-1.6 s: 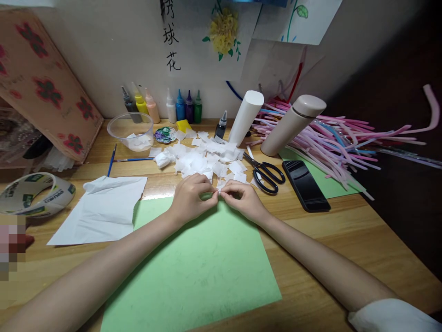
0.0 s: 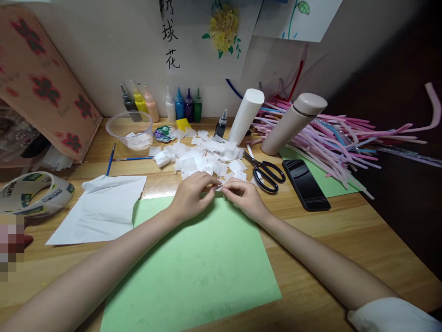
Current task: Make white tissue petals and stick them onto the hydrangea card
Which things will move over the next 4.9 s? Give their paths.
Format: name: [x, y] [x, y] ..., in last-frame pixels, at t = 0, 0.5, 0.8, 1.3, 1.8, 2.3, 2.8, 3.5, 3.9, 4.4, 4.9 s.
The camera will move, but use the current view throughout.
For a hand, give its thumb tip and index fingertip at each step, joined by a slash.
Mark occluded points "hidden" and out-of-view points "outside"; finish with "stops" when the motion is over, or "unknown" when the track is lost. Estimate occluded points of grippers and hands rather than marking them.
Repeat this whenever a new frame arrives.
white tissue square: [220, 187] [220, 188] [221, 186] [219, 187] [221, 185] [221, 187] [214, 177] hidden hidden hidden hidden
left hand: [213, 188]/[221, 187] [213, 189]/[222, 188] [220, 191]/[220, 189] [198, 167]/[196, 160] [218, 188]/[221, 185] [223, 194]/[222, 188] [186, 161]/[184, 150] [198, 170]/[200, 163] [210, 177]/[213, 178] [213, 179]/[211, 181] [219, 190]/[217, 189]
right hand: [222, 190]/[218, 193] [222, 190]/[218, 193] [222, 190]/[218, 193] [222, 189]/[220, 194] [223, 190]/[218, 192] [222, 190]/[219, 194] [223, 190]/[217, 176] [237, 176]/[228, 167] [230, 181]/[221, 179] [224, 186]/[223, 194] [224, 186]/[223, 199]

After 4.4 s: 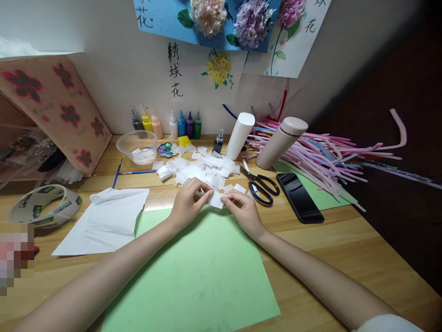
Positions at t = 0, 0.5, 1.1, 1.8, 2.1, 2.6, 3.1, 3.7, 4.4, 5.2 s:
left hand: [211, 192]/[210, 194] [217, 202]/[215, 202] [214, 202]/[213, 204] [217, 203]/[217, 199] [216, 203]/[217, 202] [215, 202]/[214, 203] [215, 203]/[217, 202] stops

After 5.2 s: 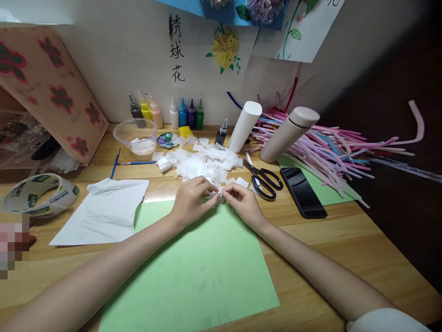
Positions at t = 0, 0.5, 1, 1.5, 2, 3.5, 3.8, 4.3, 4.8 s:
left hand: [219, 195]/[219, 194] [216, 195]/[214, 197] [217, 195]/[216, 197] [217, 196]/[219, 195] [215, 196]/[215, 197] [220, 198]/[220, 193] [209, 182]/[207, 186] [212, 186]/[213, 182] [220, 199]/[222, 192]

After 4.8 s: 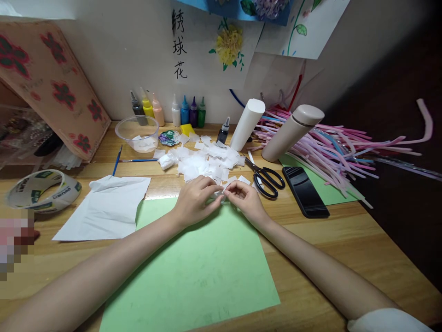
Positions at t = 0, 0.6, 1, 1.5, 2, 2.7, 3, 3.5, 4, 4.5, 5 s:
white tissue square: hidden hidden hidden hidden [243, 183] [229, 186] [220, 191] [220, 190] [221, 189] [224, 187] [224, 187]
left hand: [222, 197]/[224, 190] [219, 194]/[221, 194] [197, 170]/[197, 174] [220, 205]/[229, 204] [215, 193]/[221, 193] [220, 193]/[220, 184] [217, 186]/[213, 188] [217, 184]/[213, 187] [221, 193]/[217, 193] [220, 191]/[224, 188] [220, 192]/[224, 188]
right hand: [223, 192]/[226, 193] [223, 194]/[226, 197] [224, 194]/[227, 197] [240, 181]/[235, 173] [249, 180]/[248, 183] [235, 182]/[232, 184] [224, 190]/[221, 193] [224, 191]/[220, 195] [224, 193]/[221, 194] stops

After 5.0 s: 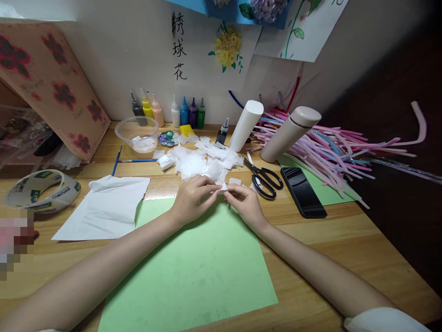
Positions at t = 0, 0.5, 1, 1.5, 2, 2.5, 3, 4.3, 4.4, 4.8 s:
thin white tissue square: hidden [205, 194] [199, 220] stops
left hand: [218, 193]/[223, 188] [200, 176]/[203, 184] [218, 193]/[217, 193] [217, 193]/[214, 196] [217, 191]/[215, 195] [217, 191]/[215, 195] [218, 192]/[216, 195] [199, 173]/[199, 165] [210, 182]/[213, 177] [221, 194]/[222, 188]

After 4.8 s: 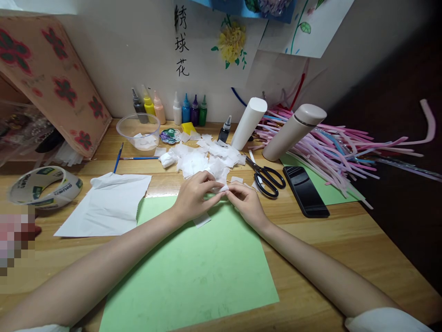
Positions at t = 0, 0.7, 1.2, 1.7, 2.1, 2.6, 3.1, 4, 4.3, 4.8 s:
white tissue square: [224, 187] [222, 188] [218, 184] [225, 187] [224, 189] [214, 186] [219, 188] [223, 189] stops
left hand: [223, 192]/[224, 187] [219, 189]/[219, 189] [198, 169]/[198, 162] [219, 189]/[224, 186] [221, 193]/[223, 189] [199, 166]/[200, 168] [214, 180]/[214, 179] [221, 192]/[219, 193] stops
right hand: [224, 191]/[218, 191] [223, 193]/[219, 194] [224, 191]/[221, 195] [225, 191]/[219, 190] [223, 193]/[218, 193] [225, 190]/[219, 192] [223, 191]/[222, 195] [226, 189]/[225, 204] [223, 192]/[221, 201] [224, 192]/[222, 204]

